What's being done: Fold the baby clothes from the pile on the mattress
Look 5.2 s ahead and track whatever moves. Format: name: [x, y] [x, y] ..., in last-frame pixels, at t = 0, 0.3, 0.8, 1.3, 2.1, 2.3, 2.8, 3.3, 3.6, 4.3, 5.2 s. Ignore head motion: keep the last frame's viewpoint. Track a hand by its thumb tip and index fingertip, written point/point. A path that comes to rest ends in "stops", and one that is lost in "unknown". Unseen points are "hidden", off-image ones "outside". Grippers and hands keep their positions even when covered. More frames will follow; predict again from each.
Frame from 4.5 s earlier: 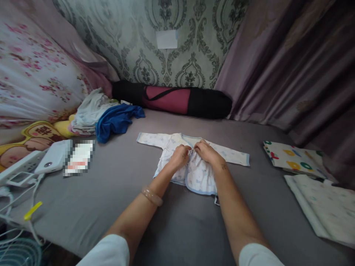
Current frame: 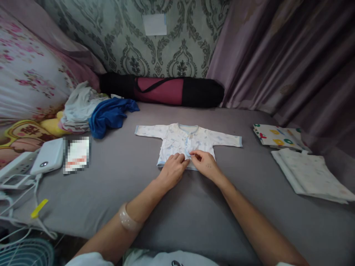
left hand: [184, 165]/[188, 164] [182, 169]/[184, 170] [185, 166]/[189, 158] [188, 164]/[188, 159] [208, 139]/[205, 132] [212, 140]/[206, 132] [207, 141]/[207, 132] [208, 140]/[205, 132] [209, 140]/[206, 133] [143, 127]/[139, 125] [137, 124]/[138, 128]
right hand: [193, 157]/[188, 155] [188, 161]/[182, 163] [204, 161]/[201, 150] [211, 151]/[207, 149] [241, 135]/[241, 135] [242, 136]/[242, 136] [211, 134]/[209, 129] [213, 138]/[216, 133] [225, 138]/[230, 135] [182, 129]/[180, 130] [171, 131]/[173, 127]

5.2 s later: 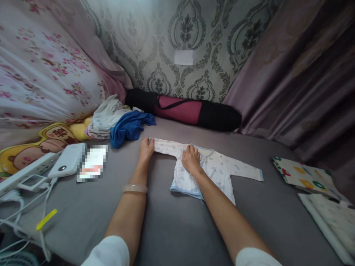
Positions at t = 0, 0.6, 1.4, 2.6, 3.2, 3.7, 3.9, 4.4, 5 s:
left hand: [153, 139]/[153, 143] [152, 144]/[150, 143] [173, 151]/[170, 145] [205, 165]/[213, 161] [201, 164]/[212, 161] [219, 171]/[222, 166] [219, 172]/[220, 165] [221, 173]/[220, 165] [198, 177]/[193, 177]
right hand: [184, 152]/[187, 147] [182, 151]/[185, 145] [183, 152]/[185, 145] [211, 171]/[212, 160] [212, 237]/[201, 211] [225, 183]/[220, 172] [223, 200]/[218, 183] [236, 260]/[221, 238] [229, 195]/[234, 207]

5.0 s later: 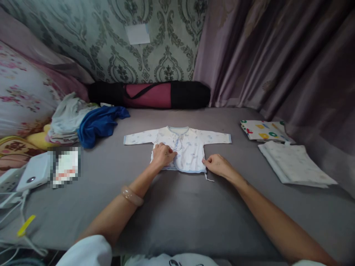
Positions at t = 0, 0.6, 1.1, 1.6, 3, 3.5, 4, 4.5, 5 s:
left hand: [175, 153]/[172, 154] [173, 152]/[171, 153] [187, 149]/[189, 146] [189, 152]/[187, 142] [150, 170]/[149, 164] [147, 169]/[152, 167] [148, 158]/[151, 158] [158, 151]/[167, 150] [161, 146]/[165, 144]
right hand: [203, 161]/[208, 168] [205, 163]/[206, 165] [198, 153]/[194, 151] [191, 158]/[192, 147] [158, 155]/[159, 144] [156, 159]/[159, 146] [155, 162]/[156, 147] [152, 188]/[156, 169] [201, 148]/[202, 143]

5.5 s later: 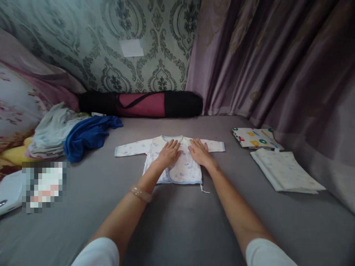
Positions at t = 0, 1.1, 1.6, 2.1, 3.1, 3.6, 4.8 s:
left hand: [179, 152]/[180, 146] [181, 156]/[184, 151] [182, 139]/[183, 140] [169, 134]/[178, 138] [173, 145]/[176, 140] [172, 147]/[173, 143] [179, 149]/[178, 143]
right hand: [192, 146]/[191, 141] [222, 145]/[225, 146] [219, 138]/[218, 140] [185, 139]/[186, 135] [187, 147]/[187, 140] [185, 149]/[188, 141] unknown

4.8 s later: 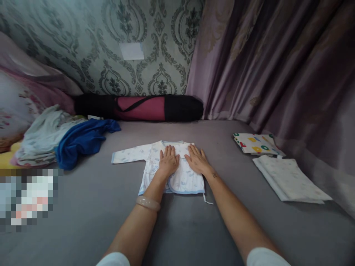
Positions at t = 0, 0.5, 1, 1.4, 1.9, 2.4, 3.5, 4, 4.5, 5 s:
left hand: [180, 155]/[178, 148] [180, 153]/[178, 147] [148, 148]/[147, 145] [115, 155]/[111, 155] [120, 157]/[115, 158] unknown

